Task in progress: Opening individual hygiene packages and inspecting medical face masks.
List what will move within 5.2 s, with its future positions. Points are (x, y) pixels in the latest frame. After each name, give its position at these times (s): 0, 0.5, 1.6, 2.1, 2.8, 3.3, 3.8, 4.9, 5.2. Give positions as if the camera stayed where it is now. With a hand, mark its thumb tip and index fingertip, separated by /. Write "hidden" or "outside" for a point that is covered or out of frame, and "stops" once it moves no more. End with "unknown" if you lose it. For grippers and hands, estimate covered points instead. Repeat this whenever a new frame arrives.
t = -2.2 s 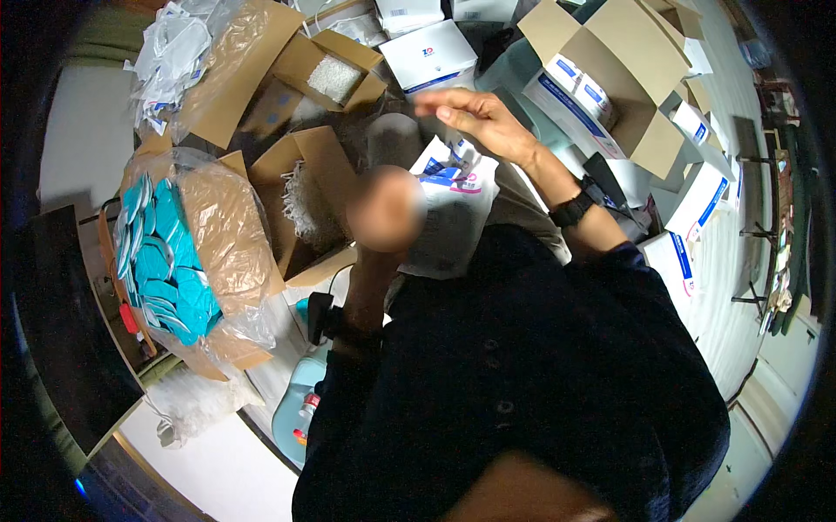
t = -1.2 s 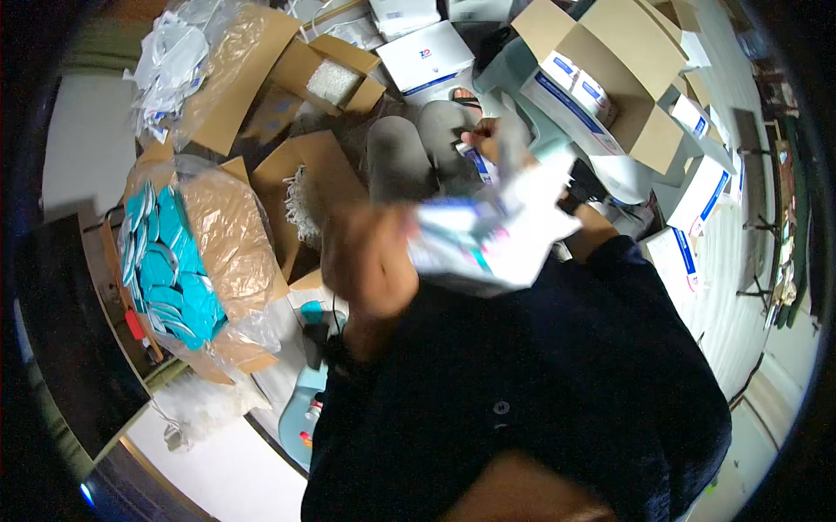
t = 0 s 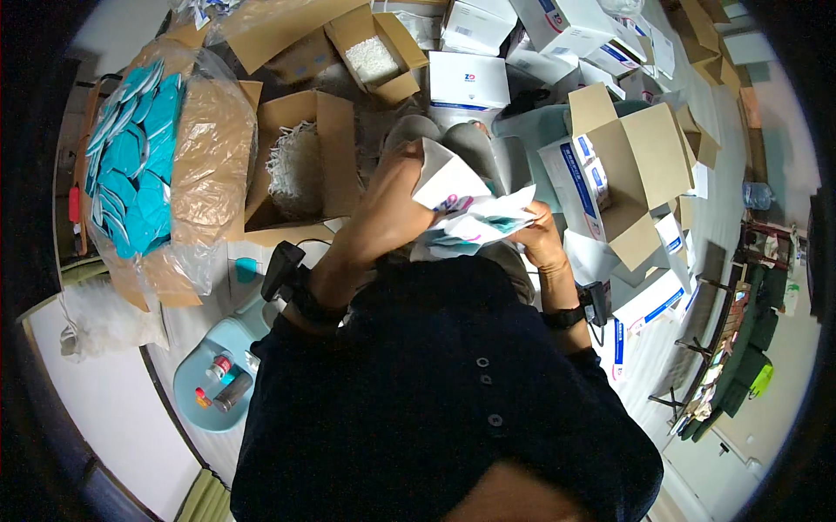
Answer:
bunch of white mask packets: (470, 213) (474, 226) (505, 210) (496, 187) (468, 159) (481, 194) (467, 200) (531, 235) (530, 220)
teal folded face mask: hidden hidden (412, 251) (426, 236) (369, 212) (407, 239) (413, 237) (429, 270) (440, 271)
teal folded face mask: hidden hidden hidden hidden hidden hidden (430, 185) (460, 256) (463, 259)
left hand: (458, 200)/(455, 171) (460, 232)/(460, 189) (459, 197)/(465, 186) (454, 180)/(457, 174) (363, 142)/(366, 131) (426, 173)/(428, 165) (416, 177)/(416, 173) (492, 228)/(495, 218) (496, 233)/(500, 219)
right hand: (502, 234)/(500, 208) (522, 217)/(521, 201) (523, 225)/(526, 196) (514, 214)/(517, 195) (533, 199)/(535, 183) (544, 185)/(515, 184) (495, 207)/(496, 202) (558, 239)/(565, 227) (550, 234)/(556, 223)

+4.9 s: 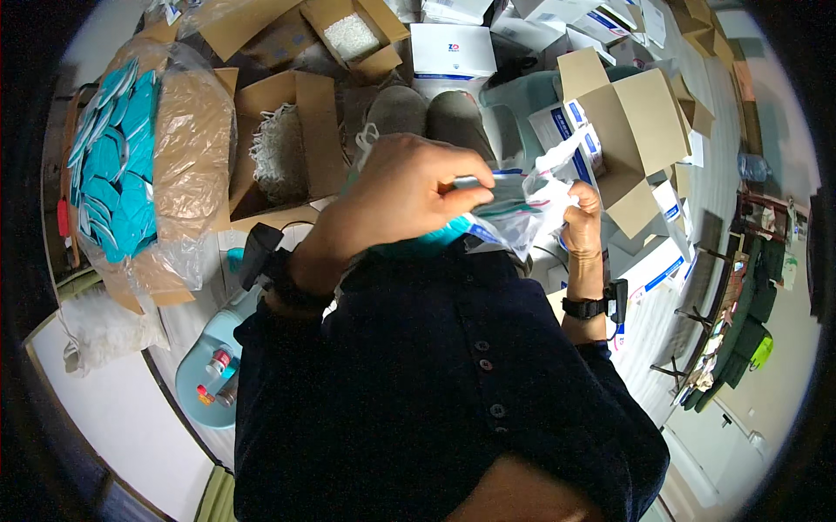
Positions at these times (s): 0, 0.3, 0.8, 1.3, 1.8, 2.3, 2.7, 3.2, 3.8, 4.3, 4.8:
bunch of white mask packets: (525, 202) (524, 187) (504, 198) (495, 170) (595, 131) (502, 101) (430, 91) (324, 3) hidden hidden hidden
teal folded face mask: (418, 244) (429, 244) (421, 217) (414, 193) (377, 198) (434, 224) (427, 230) stops
teal folded face mask: (451, 227) (457, 229) (434, 208) (415, 190) (399, 175) (448, 206) (436, 187) stops
teal folded face mask: hidden hidden hidden (426, 136) (438, 162) (451, 196) (436, 186) (436, 186) (436, 186) (436, 179) (444, 158)
left hand: (483, 196)/(486, 184) (488, 201)/(492, 185) (470, 202)/(464, 176) (416, 130)/(410, 121) (398, 126)/(408, 118) (456, 147)/(453, 129) (434, 119)/(428, 90) (338, 21)/(338, 9) (355, 15)/(360, 19) (421, 156)/(422, 140) (415, 139)/(414, 136)
right hand: (554, 207)/(560, 194) (545, 202)/(551, 189) (529, 195)/(532, 181) (539, 175)/(543, 169) (620, 164)/(612, 154) (545, 115)/(524, 107) (482, 95)/(476, 81) (508, 61)/(476, 48) (509, 143)/(501, 142) (473, 184)/(472, 180) (463, 171)/(464, 169)

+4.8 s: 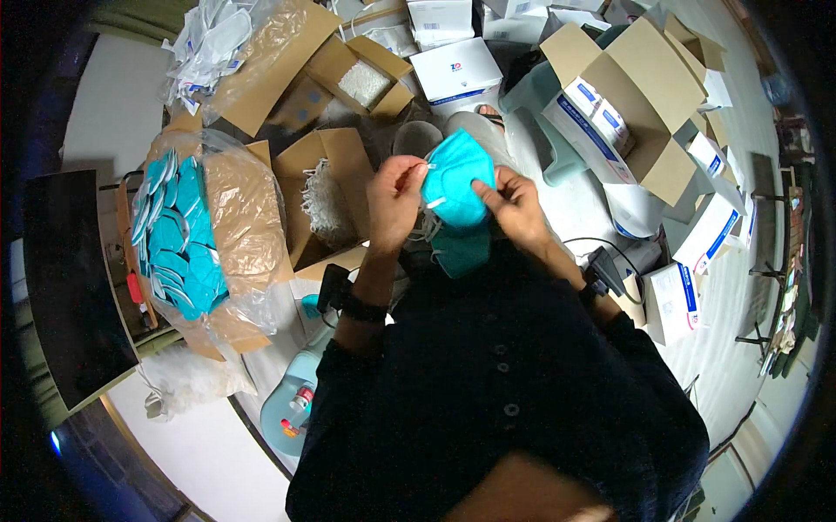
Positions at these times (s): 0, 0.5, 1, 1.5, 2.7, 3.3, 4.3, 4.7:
teal folded face mask: (464, 224) (464, 224) (464, 224) (464, 224) (464, 224) (459, 168) (500, 136) (545, 161)
teal folded face mask: (458, 177) (517, 128) (475, 176) (513, 175) (513, 177) hidden (525, 169) (479, 152)
left hand: (423, 169)/(422, 166) (428, 209)/(432, 224) (458, 171)/(475, 203) (464, 196)/(461, 219) (460, 198)/(478, 192) (442, 167)/(443, 169) (400, 177)/(405, 167) (414, 153)/(441, 174)
right hand: (474, 186)/(476, 183) (533, 122)/(531, 126) (482, 170)/(469, 154) (516, 149)/(522, 149) (541, 139)/(537, 152) (487, 188)/(499, 179) (513, 137)/(514, 142) (467, 169)/(457, 137)

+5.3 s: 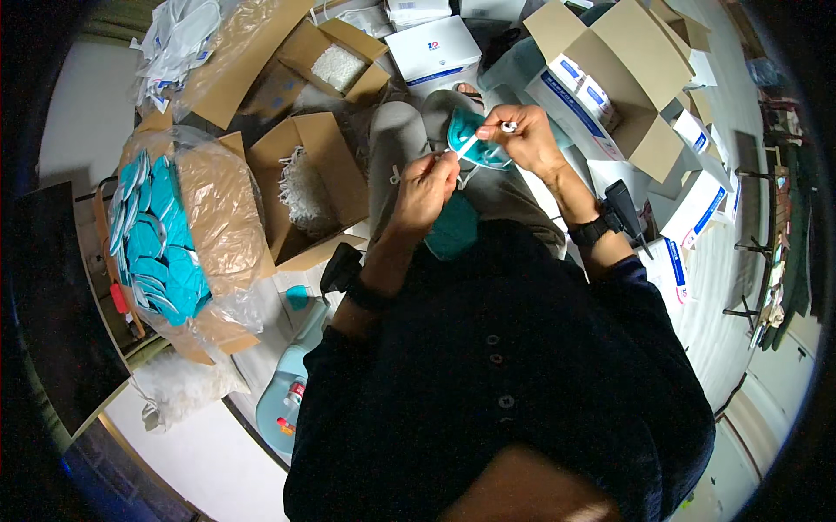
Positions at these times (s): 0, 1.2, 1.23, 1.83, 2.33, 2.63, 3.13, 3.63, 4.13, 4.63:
teal folded face mask: (452, 228) (450, 225) (449, 226) (462, 145) (464, 122) (486, 107) (545, 116) (434, 159) (473, 156) (454, 128)
teal folded face mask: (478, 137) (489, 143) (490, 145) (487, 159) (484, 172) (490, 159) (436, 144) (411, 142) (441, 122) (434, 125)
teal folded face mask: (486, 151) (485, 126) (490, 128) hidden hidden hidden (427, 139) (429, 130) (431, 121) (426, 134)
left hand: (451, 153)/(449, 180) (452, 192)/(434, 187) (452, 199)/(436, 193) (427, 138)/(424, 136) (460, 165)/(461, 164) (430, 179)/(435, 191) (397, 142)/(413, 164) (418, 157)/(428, 165) (459, 165)/(460, 184) (416, 166)/(431, 165)
right hand: (477, 133)/(485, 134) (487, 142)/(502, 144) (490, 146)/(500, 145) (478, 126)/(480, 127) (486, 97)/(481, 105) (507, 87)/(504, 94) (477, 126)/(473, 96) (437, 142)/(430, 144) (504, 82)/(504, 79) (483, 74)/(477, 72)

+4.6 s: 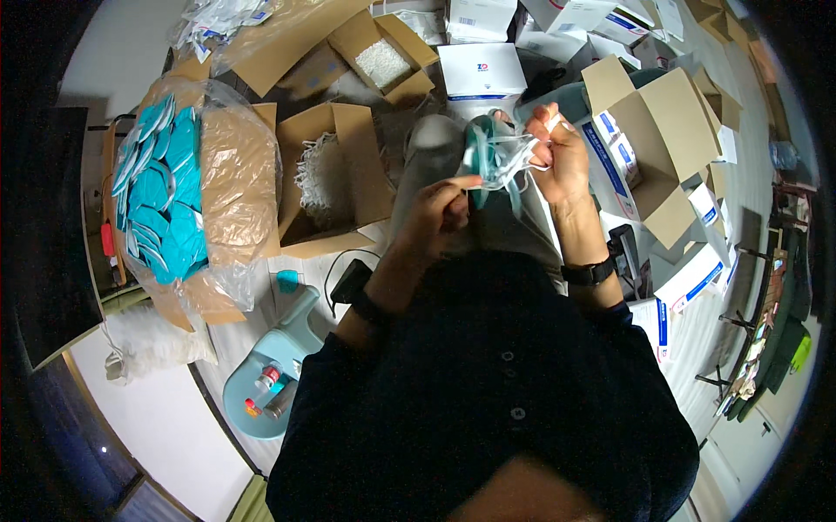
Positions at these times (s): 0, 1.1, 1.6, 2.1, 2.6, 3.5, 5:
teal folded face mask: (509, 163) (478, 200) (501, 201) (523, 184) (513, 169) (495, 183) (488, 228)
teal folded face mask: (489, 154) (455, 183) (464, 172) (475, 173) (456, 171) (459, 230) (459, 230)
teal folded face mask: (475, 159) hidden (469, 193) (488, 184) (479, 205) (462, 243) (462, 243)
left hand: (455, 187)/(470, 189) (444, 177)/(442, 180) (451, 184)/(444, 186) (488, 196)/(472, 180) (470, 195)/(463, 185) (492, 196)/(482, 183) (476, 219)/(479, 212)
right hand: (543, 118)/(539, 115) (445, 248)/(432, 248) (466, 278)/(462, 277) (471, 274)/(470, 274) (482, 205)/(507, 185) (493, 203)/(489, 199) (505, 217)/(505, 219)

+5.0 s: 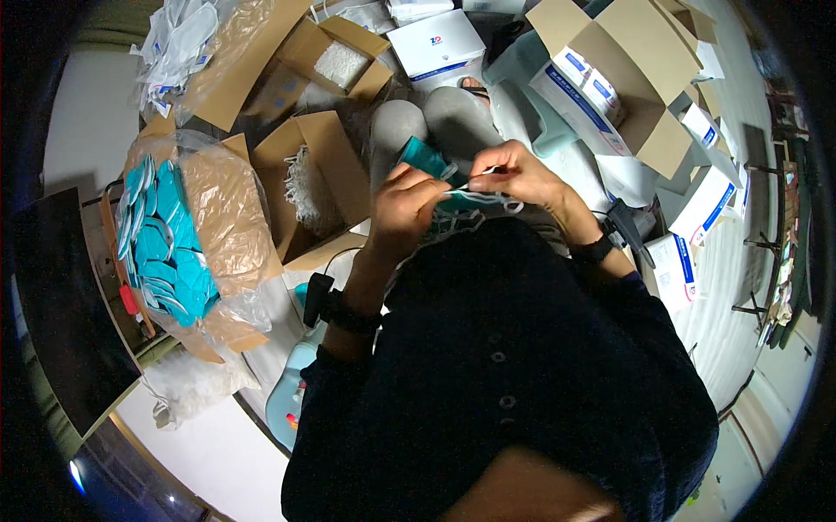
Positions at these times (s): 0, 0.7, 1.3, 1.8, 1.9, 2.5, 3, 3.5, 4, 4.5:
teal folded face mask: (460, 200) (406, 156) (437, 144) (352, 198) (349, 220) (421, 233) (413, 247) (366, 216) (407, 224) (374, 201)
teal folded face mask: (426, 159) (426, 159) (426, 159) (412, 173) (412, 167) (434, 170) (450, 215) (366, 141) (394, 135) (371, 147)
left hand: (444, 194)/(445, 185) (386, 159)/(384, 159) (394, 148)/(392, 147) (314, 178)/(323, 172) (343, 176)/(353, 180) (427, 181)/(421, 178) (428, 200)/(425, 192) (335, 169)/(329, 170) (380, 167)/(370, 168) (346, 168)/(345, 166)
right hand: (475, 184)/(477, 186) (468, 158)/(469, 155) (437, 175)/(431, 164) (415, 188)/(431, 172) (417, 185)/(426, 177) (466, 156)/(460, 152) (435, 191)/(435, 198) (483, 142)/(482, 150) (416, 175)/(420, 173) (426, 207)/(427, 213)

